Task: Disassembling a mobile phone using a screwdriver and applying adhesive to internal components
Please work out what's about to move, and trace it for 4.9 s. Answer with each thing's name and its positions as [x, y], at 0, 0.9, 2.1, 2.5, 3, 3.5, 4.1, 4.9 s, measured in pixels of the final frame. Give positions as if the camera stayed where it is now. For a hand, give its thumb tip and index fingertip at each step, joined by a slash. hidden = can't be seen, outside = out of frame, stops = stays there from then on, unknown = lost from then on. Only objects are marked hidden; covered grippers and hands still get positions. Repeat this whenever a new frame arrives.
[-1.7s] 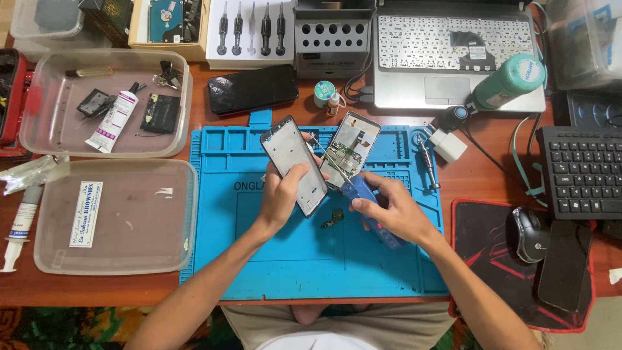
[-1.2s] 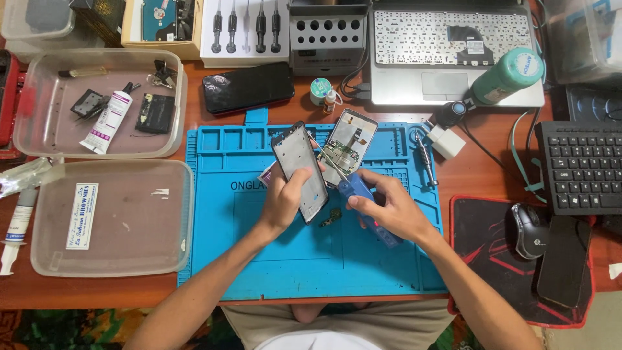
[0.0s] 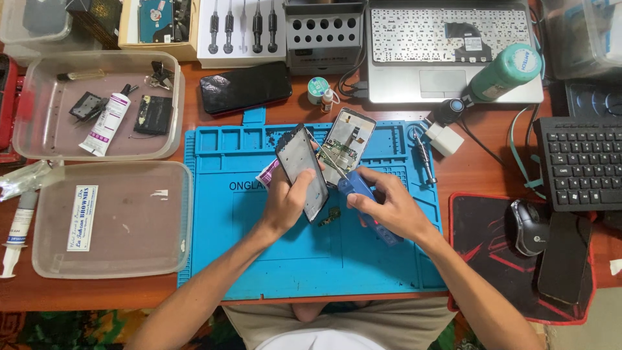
black and silver phone frame: [302, 172] [298, 171] [294, 170] stops
left hand: [309, 169]/[321, 152] [306, 168]/[321, 156] [303, 165]/[319, 159] stops

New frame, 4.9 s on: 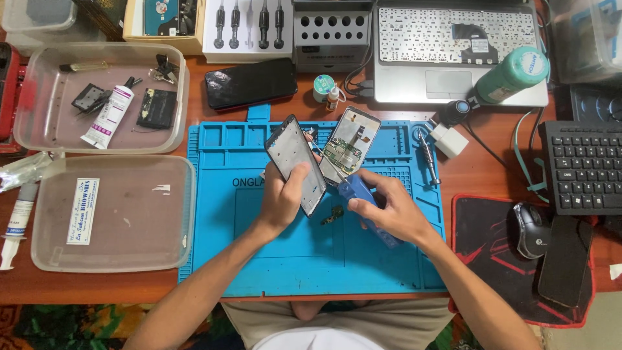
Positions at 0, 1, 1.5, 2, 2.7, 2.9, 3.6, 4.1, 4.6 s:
black and silver phone frame: [295, 165] [299, 168] [296, 167] [287, 162] [277, 157] [273, 155] [288, 163] stops
left hand: [305, 161]/[322, 157] [308, 164]/[324, 158] [307, 160]/[323, 154] [297, 158]/[305, 140] [300, 148]/[295, 139] [289, 148]/[289, 137] [297, 158]/[301, 134] [300, 159]/[304, 127] [304, 154]/[314, 137]

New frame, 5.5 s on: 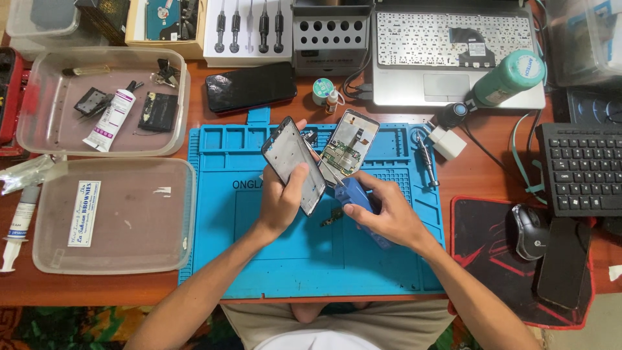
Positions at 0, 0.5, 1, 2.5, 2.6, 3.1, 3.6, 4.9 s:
black and silver phone frame: [294, 166] [305, 173] [302, 174] [299, 187] [300, 186] [301, 187] [304, 190] [305, 192]
blue electric rotary tool with metal shaft: [358, 202] [363, 199] [366, 197] [395, 183] stops
left hand: [306, 159]/[318, 144] [314, 168]/[331, 153] [318, 168]/[326, 145] [314, 186]/[321, 165] [317, 188]/[322, 167] [318, 190]/[322, 173] [319, 192]/[322, 174] [317, 197]/[322, 180]
right hand: [343, 208]/[338, 191] [349, 200]/[344, 186] [352, 198]/[347, 185] [382, 202]/[383, 178] [380, 201]/[381, 177] stops

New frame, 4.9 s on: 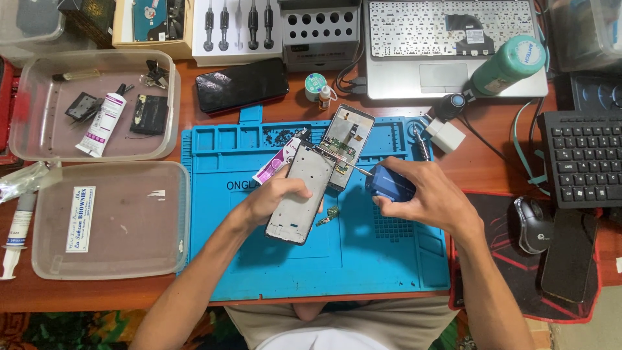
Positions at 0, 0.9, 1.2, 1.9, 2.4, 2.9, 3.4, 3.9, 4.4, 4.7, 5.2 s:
black and silver phone frame: [300, 192] [303, 195] [303, 195] [304, 191] [296, 181] [297, 180] [297, 176] [296, 177] [287, 169] [284, 168] [289, 172]
left hand: [312, 197]/[317, 179] [315, 202]/[318, 184] [317, 202]/[321, 184] [318, 199]/[321, 179] [317, 179]/[318, 163] [321, 175]/[320, 165] [315, 177]/[319, 159] [307, 174]/[317, 139] [300, 164]/[307, 143] [302, 160]/[301, 141] [300, 169]/[307, 147]
right hand: [373, 201]/[378, 178] [368, 202]/[372, 178] [367, 202]/[370, 178] [368, 199]/[369, 171] [377, 191]/[376, 158] [373, 191]/[376, 160] [369, 196]/[372, 170] [368, 199]/[371, 173] [371, 194]/[373, 166] [368, 198]/[370, 170] [363, 203]/[367, 176]

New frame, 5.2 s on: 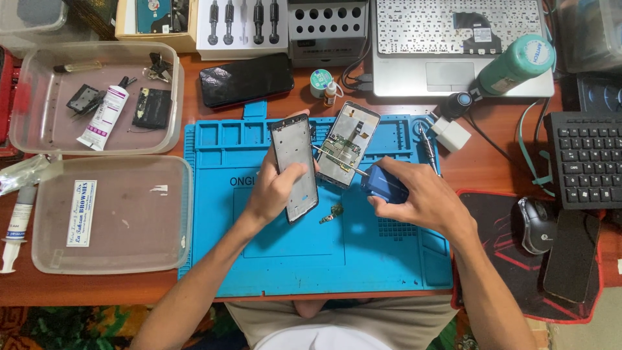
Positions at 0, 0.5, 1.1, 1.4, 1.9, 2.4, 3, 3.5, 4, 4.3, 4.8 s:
black and silver phone frame: [294, 168] [293, 167] [293, 168] [291, 166] [293, 167] [292, 167] [276, 154] [272, 144] [264, 126] [257, 122] [265, 123]
left hand: [305, 165]/[312, 143] [302, 161]/[311, 139] [302, 164]/[311, 141] [300, 163]/[307, 139] [302, 165]/[310, 137] [302, 164]/[310, 143] [289, 150]/[292, 124] [287, 146]/[275, 111] [278, 128]/[278, 111] [267, 125]/[267, 107] [267, 123]/[277, 106]
right hand: [368, 201]/[372, 174] [368, 203]/[371, 177] [367, 203]/[371, 177] [366, 204]/[371, 178] [367, 203]/[373, 177] [367, 204]/[371, 177] [372, 198]/[375, 167] [365, 203]/[373, 168] [367, 206]/[371, 173] [367, 207]/[371, 176] [365, 213]/[368, 178]

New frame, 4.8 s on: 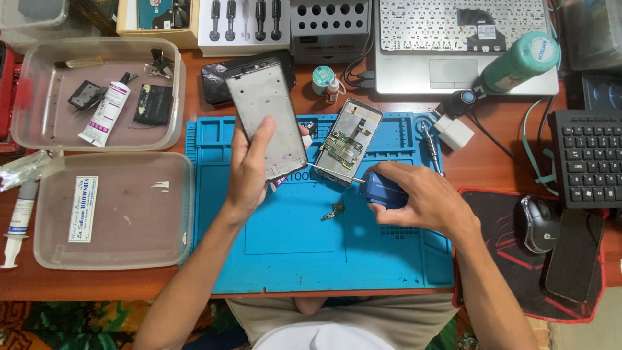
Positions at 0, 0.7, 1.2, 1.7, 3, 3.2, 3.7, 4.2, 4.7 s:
black and silver phone frame: [266, 119] [288, 130] [294, 133] [294, 135] [295, 136] [295, 131] [278, 108] [269, 105] [276, 109]
blue electric rotary tool with metal shaft: [382, 190] [378, 196] [374, 202] [374, 201] [361, 204] [364, 196] [367, 187] [366, 191] [363, 191]
left hand: [268, 118]/[278, 102] [259, 109]/[308, 111] [267, 113]/[315, 120] [268, 117]/[314, 119] [267, 126]/[311, 114] [266, 123]/[310, 111] [284, 128]/[260, 86] [274, 122]/[244, 83] [281, 126]/[250, 88]
right hand: [366, 210]/[370, 175] [365, 218]/[363, 183] [360, 225]/[357, 189] [362, 224]/[359, 189] [347, 228]/[347, 193] [349, 218]/[349, 180] [353, 204]/[358, 172] [348, 211]/[358, 180] [347, 210]/[357, 181]

